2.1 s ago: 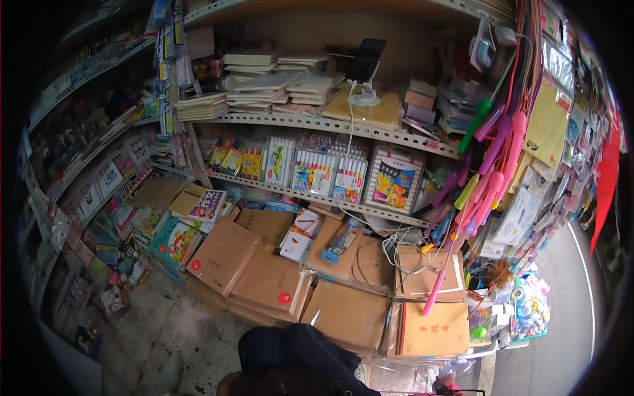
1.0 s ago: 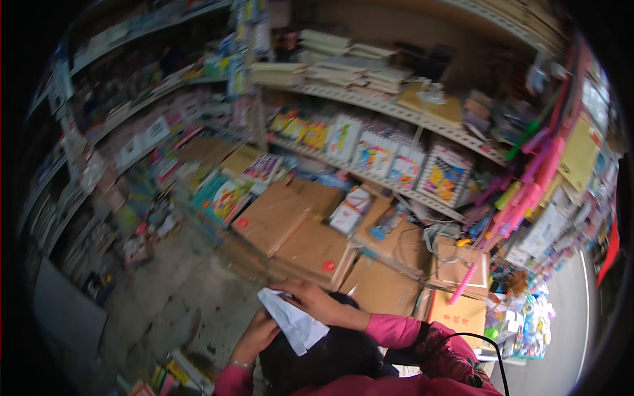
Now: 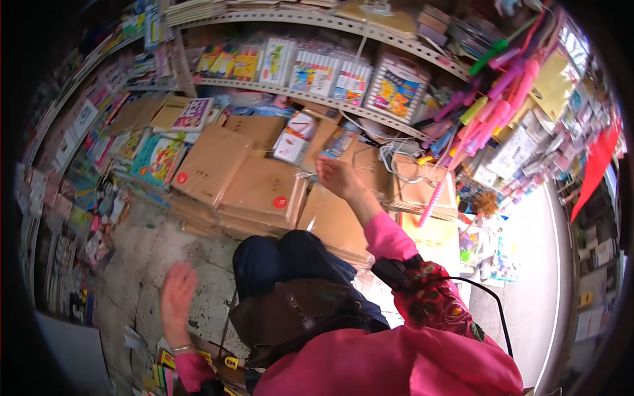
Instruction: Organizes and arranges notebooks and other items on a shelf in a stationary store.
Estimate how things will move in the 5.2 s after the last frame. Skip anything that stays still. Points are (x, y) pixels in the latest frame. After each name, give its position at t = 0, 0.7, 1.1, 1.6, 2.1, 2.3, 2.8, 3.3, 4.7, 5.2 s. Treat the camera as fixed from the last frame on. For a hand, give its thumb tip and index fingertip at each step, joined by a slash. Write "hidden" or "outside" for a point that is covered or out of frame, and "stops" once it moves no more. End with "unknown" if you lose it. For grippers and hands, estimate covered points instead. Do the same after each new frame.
long blue blister pack: (340, 141) (340, 141) (340, 141) (340, 141) (340, 141) (340, 141) (340, 141) (340, 141) (340, 141) (315, 175)
left hand: (166, 278)/(174, 267) (346, 225)/(377, 231) (298, 212)/(363, 205) (325, 206)/(369, 206) (333, 219)/(367, 216) (346, 240)/(377, 239) (290, 225)/(306, 226) (189, 246)/(198, 233) (280, 229)/(284, 227) (261, 215)/(278, 218)
right hand: (327, 158)/(320, 157) (293, 105)/(289, 102) (268, 101)/(265, 97) (248, 115)/(248, 116) (232, 139)/(229, 138) (244, 132)/(237, 134) (301, 167)/(294, 166) (337, 235)/(331, 235) (336, 164)/(340, 176) (312, 200)/(308, 202)

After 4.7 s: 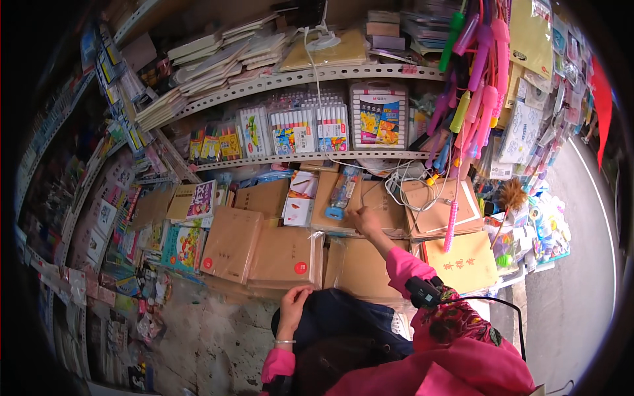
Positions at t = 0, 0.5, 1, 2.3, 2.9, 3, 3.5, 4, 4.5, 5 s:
long blue blister pack: (342, 194) (322, 238) (306, 281) (269, 256) (271, 258) (268, 258) hidden hidden hidden hidden
orange and white coloring book: hidden hidden hidden (313, 280) (325, 276) (324, 274) (227, 221) (187, 194) stops
jump rope with pink patterned handle: (451, 226) (451, 226) (451, 226) (451, 226) (451, 226) (451, 226) (451, 226) (451, 226) (451, 225) (411, 223)
left hand: (307, 291)/(311, 288) (285, 284)/(303, 282) (305, 296)/(305, 283) (288, 286)/(305, 278) (301, 285)/(315, 276) (300, 285)/(313, 276) (196, 237)/(207, 225) (310, 300)/(309, 296) (305, 305)/(305, 302) (303, 305)/(303, 302)
right hand: (347, 212)/(354, 222) (329, 259)/(326, 262) (366, 190)/(364, 190) (350, 296)/(348, 301) (350, 294)/(346, 295) (356, 289)/(350, 292) (358, 292)/(353, 294) (370, 285)/(363, 288) (451, 234)/(450, 231) (397, 193)/(407, 187)

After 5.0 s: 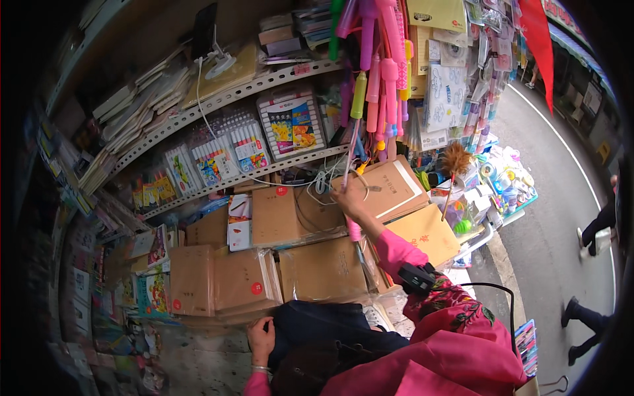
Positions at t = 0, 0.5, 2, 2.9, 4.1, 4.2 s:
jump rope with pink patterned handle: (351, 218) (312, 196) (341, 200) stops
thin bunch of brown notebooks: (385, 190) (385, 190) (381, 224) (305, 297) (297, 302) (299, 301)
left hand: (272, 322)/(272, 320) (270, 322)/(271, 319) (280, 301)/(277, 294) (279, 297)/(293, 288) (289, 302)/(295, 293) (290, 304)/(296, 294)
right hand: (329, 192)/(339, 183) (305, 188)/(315, 177) (404, 204)/(405, 198) (327, 282)/(326, 279) (322, 285)/(319, 278) (321, 287)/(318, 282)

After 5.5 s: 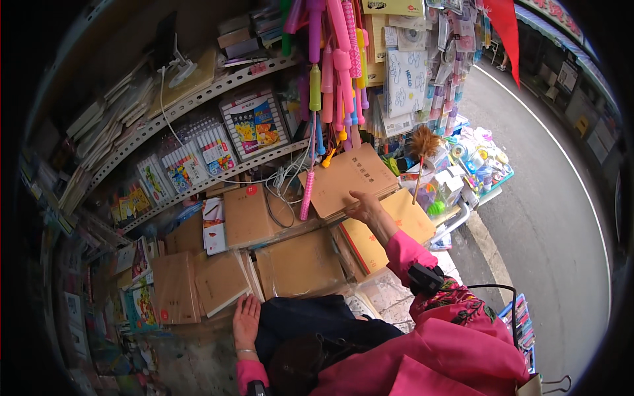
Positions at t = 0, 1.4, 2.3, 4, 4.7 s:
stack of brown exercise books: (349, 180) (292, 249) (297, 269) (289, 271) (292, 256)
stack of brown exercise books: hidden (354, 183) (354, 183) (326, 194) (282, 247)
left hand: (239, 303)/(244, 295) (254, 273)/(251, 256) (289, 292)/(284, 280) (290, 287)/(284, 275) (285, 284)/(280, 269)
right hand: (351, 191)/(355, 195) (320, 264)/(308, 238) (330, 281)/(319, 252) (361, 199)/(362, 177) (338, 263)/(320, 238)

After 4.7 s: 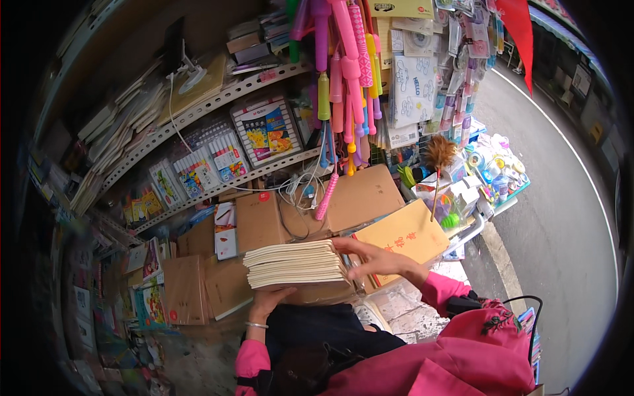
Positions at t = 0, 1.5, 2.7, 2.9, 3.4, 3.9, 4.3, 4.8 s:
stack of brown exercise books: (296, 273) (280, 309) (284, 312) (283, 311) (281, 309) (278, 307) (276, 297) (271, 298)
stack of brown exercise books: (292, 255) (278, 293) (285, 298) (284, 298) (282, 296) (272, 297) (266, 284) (260, 283)
small shiny packet: hidden hidden hidden hidden hidden hidden (404, 222) (469, 232)
left hand: (293, 292)/(289, 277) (263, 322)/(258, 310) (272, 314)/(248, 292) (270, 315)/(247, 292) (271, 312)/(246, 288) (264, 289)/(246, 275) (273, 276)/(258, 264) (275, 279)/(261, 268)
right hand: (345, 277)/(329, 250) (346, 196)/(340, 192) (333, 169)/(333, 159) (331, 167)/(332, 165) (329, 167)/(330, 163) (321, 172)/(324, 163) (414, 217)/(419, 211) (477, 228)/(483, 230)

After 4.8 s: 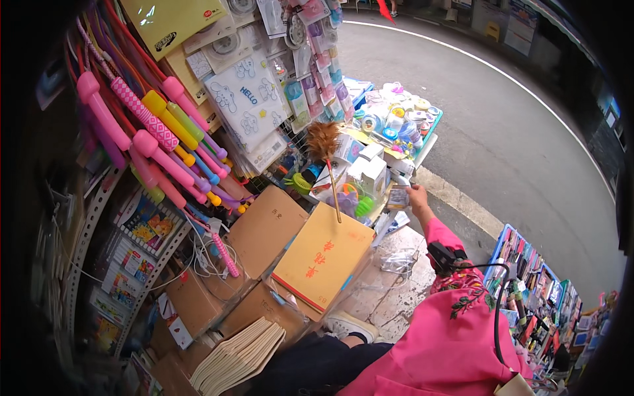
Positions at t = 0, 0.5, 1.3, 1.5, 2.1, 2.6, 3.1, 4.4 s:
stack of brown exercise books: (242, 362) (242, 366) (258, 368) (256, 371) (269, 379) (266, 384) (269, 385) (248, 368)
stack of brown exercise books: (231, 349) (232, 352) (244, 355) (240, 357) (253, 360) (251, 361) (252, 362) (237, 354)
small flat white box: hidden hidden hidden hidden (197, 247) hidden hidden (424, 208)
tangled white charging cables: (203, 257) (203, 257) (203, 257) (203, 257) (200, 273) (203, 265) (204, 259) (204, 259)
left hand: (232, 346)/(218, 340) (232, 361)/(221, 355) (251, 385)/(240, 378) (245, 378)/(229, 370) (248, 386)/(238, 379) (226, 383)/(220, 377) (223, 384)/(225, 380) (231, 382)/(222, 377)
right hand: (406, 188)/(413, 187) (401, 192)/(410, 187) (293, 212)/(288, 204) (227, 232)/(230, 214) (193, 260)/(195, 241) (206, 249)/(203, 241) (223, 214)/(227, 211) (424, 211)/(425, 217)

